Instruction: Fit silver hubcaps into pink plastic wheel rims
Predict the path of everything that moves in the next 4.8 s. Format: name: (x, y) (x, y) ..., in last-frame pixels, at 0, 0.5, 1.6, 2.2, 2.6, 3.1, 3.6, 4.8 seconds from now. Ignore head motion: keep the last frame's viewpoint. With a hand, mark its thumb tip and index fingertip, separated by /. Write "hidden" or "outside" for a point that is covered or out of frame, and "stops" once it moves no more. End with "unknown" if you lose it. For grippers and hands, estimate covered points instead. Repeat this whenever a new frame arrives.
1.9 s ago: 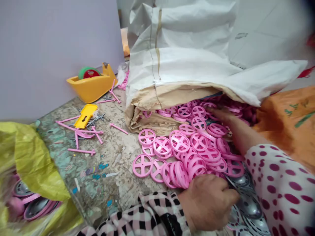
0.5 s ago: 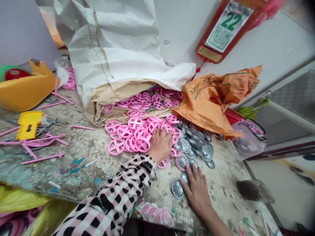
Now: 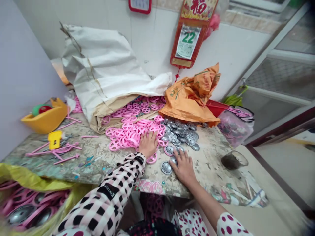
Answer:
pink plastic wheel rim: hidden (155, 147) (162, 177) (170, 193) (162, 193) (173, 206) (165, 217) hidden
silver hubcap: (174, 161) (175, 162) (163, 175) (169, 195) (162, 192) (172, 204) (164, 219) hidden
left hand: (158, 139)/(157, 132) (155, 146)/(155, 139) (161, 175)/(158, 172) (173, 195)/(166, 191) (164, 193)/(159, 187) (174, 203)/(170, 196) (163, 228)/(167, 211) unknown
right hand: (171, 161)/(174, 150) (178, 160)/(176, 154) (170, 175)/(168, 172) (172, 193)/(172, 187) outside (202, 233)/(195, 218) (166, 222)/(166, 216) (168, 154)/(171, 145)

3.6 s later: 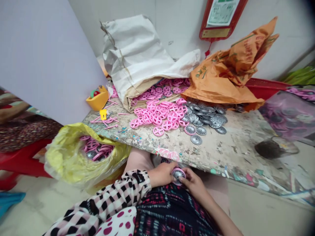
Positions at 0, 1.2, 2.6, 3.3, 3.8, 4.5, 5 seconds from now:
pink plastic wheel rim: hidden hidden (180, 142) (178, 145) (177, 149) (178, 174) hidden
silver hubcap: (190, 130) (188, 129) (184, 142) (179, 147) (178, 151) (179, 176) hidden
right hand: (179, 177)/(180, 175) (187, 131)/(190, 124) (184, 146)/(185, 135) (183, 144)/(182, 137) unknown

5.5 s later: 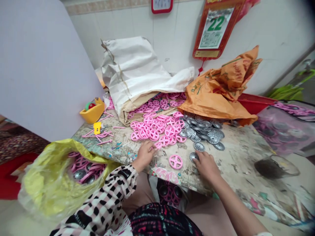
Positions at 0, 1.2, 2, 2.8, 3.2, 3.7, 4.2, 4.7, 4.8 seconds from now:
pink plastic wheel rim: (157, 146) (176, 187) hidden hidden hidden hidden hidden hidden hidden
silver hubcap: (194, 157) (177, 188) hidden hidden hidden hidden hidden hidden hidden
pink plastic wheel rim: (176, 161) (176, 161) (177, 164) (181, 170) (173, 190) hidden hidden hidden hidden
silver hubcap: (199, 146) (199, 146) (199, 146) (182, 173) (173, 191) hidden hidden hidden hidden
pink plastic wheel rim: hidden (164, 141) (164, 141) (164, 141) (164, 141) (162, 139) (169, 162) (174, 162) (176, 163)
silver hubcap: (219, 146) (219, 146) (219, 146) (219, 146) (219, 146) (219, 146) (218, 146) (194, 161) (184, 164)
left hand: (156, 149)/(156, 150) (174, 171)/(173, 165) (176, 166)/(175, 157) (184, 168)/(181, 166) (167, 158)/(168, 154) (165, 146)/(165, 145) (169, 166)/(169, 155) (175, 161)/(173, 161) (178, 160)/(176, 162)
right hand: (195, 158)/(196, 151) (178, 183)/(175, 179) (198, 151)/(198, 146) (184, 166)/(182, 164) (177, 185)/(172, 180) (186, 185)/(179, 181) (217, 146)/(218, 143) (199, 160)/(200, 157) (188, 163)/(189, 160)

